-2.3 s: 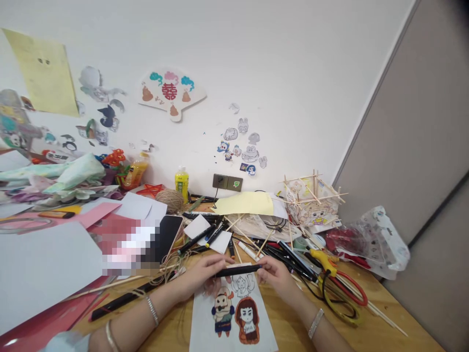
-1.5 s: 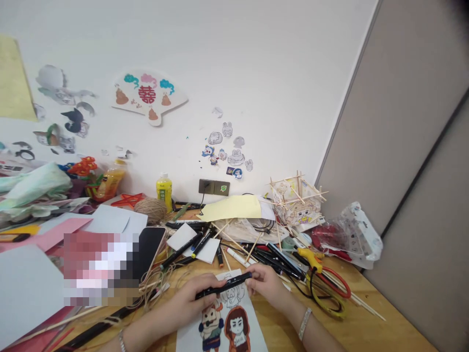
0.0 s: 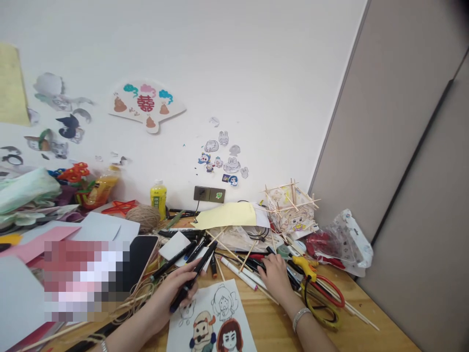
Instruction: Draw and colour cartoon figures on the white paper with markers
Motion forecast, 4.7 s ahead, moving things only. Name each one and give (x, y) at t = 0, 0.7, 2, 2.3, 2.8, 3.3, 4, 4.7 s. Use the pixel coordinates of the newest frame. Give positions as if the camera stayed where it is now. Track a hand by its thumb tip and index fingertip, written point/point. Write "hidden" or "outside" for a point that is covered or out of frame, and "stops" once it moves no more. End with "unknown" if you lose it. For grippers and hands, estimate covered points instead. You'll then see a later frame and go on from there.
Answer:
black marker with blue end: (194, 277) (195, 277) (192, 273) (191, 270) (189, 271) (193, 263) (201, 276) (200, 271)
black marker with pale peach end: hidden (265, 262) (259, 268) (260, 257) (260, 255) (259, 255) (252, 260) (236, 294)
left hand: (200, 271)/(204, 260) (202, 273)/(204, 262) (199, 263)/(201, 263) (197, 263)/(195, 264) (195, 259)/(190, 277) (199, 262)/(194, 276) (195, 272)/(199, 261) (214, 304)/(225, 287)
right hand: (261, 266)/(260, 263) (259, 259)/(261, 260) (257, 269)/(249, 260) (263, 266)/(254, 249) (257, 269)/(253, 250) (257, 267)/(254, 252) (246, 274)/(254, 247) (231, 296)/(221, 290)

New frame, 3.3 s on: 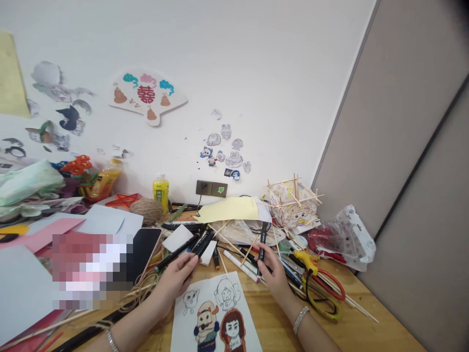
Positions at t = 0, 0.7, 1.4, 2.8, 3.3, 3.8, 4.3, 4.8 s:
black marker with blue end: (196, 255) (204, 268) (204, 263) stops
black marker with pale peach end: (262, 248) (255, 253) (239, 286) (257, 269) (247, 289) stops
left hand: (203, 255)/(197, 268) (198, 264)/(202, 254) (217, 295)/(228, 279) (208, 302)/(202, 292) (216, 325)/(206, 306) stops
right hand: (259, 260)/(256, 245) (249, 267)/(256, 241) (234, 288)/(224, 281) (255, 264)/(243, 266) (234, 290)/(240, 298) (233, 293)/(239, 302) stops

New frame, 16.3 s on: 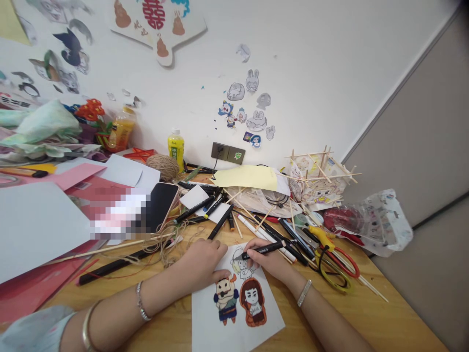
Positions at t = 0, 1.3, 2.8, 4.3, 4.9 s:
black marker with pale peach end: (262, 250) (264, 248) (300, 234) hidden (309, 240)
white paper with cartoon figures: (236, 293) (236, 293) (248, 242) (249, 236) (254, 256)
left hand: (231, 275)/(220, 261) (228, 273)/(221, 259) (228, 246)/(228, 241) (235, 247)/(241, 242) (223, 245)/(232, 239)
right hand: (244, 251)/(245, 254) (252, 242)/(248, 245) (283, 221)/(284, 214) unknown

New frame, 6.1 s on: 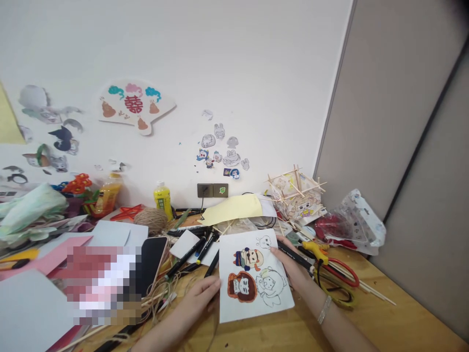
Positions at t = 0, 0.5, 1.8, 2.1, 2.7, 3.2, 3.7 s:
black marker with pale peach end: (296, 256) (280, 277) (267, 317) (265, 318) (262, 320) (257, 326) (263, 329)
white paper with cartoon figures: (254, 275) (250, 290) (245, 297) (246, 299) (245, 301) (244, 303) (251, 299)
black marker cap: hidden (214, 292) (221, 312) (220, 315) (221, 318) (221, 319) hidden
left hand: (224, 280)/(230, 294) (230, 286)/(230, 300) (240, 307)/(233, 326) (236, 313)/(232, 329) (232, 321)/(234, 334) (232, 322)/(231, 334) (226, 290)/(224, 308)
right hand: (272, 247)/(271, 239) (259, 257)/(256, 255) (234, 313)/(236, 294) (233, 317)/(233, 296) (234, 318)/(232, 297) (233, 321)/(233, 298) (240, 322)/(235, 304)

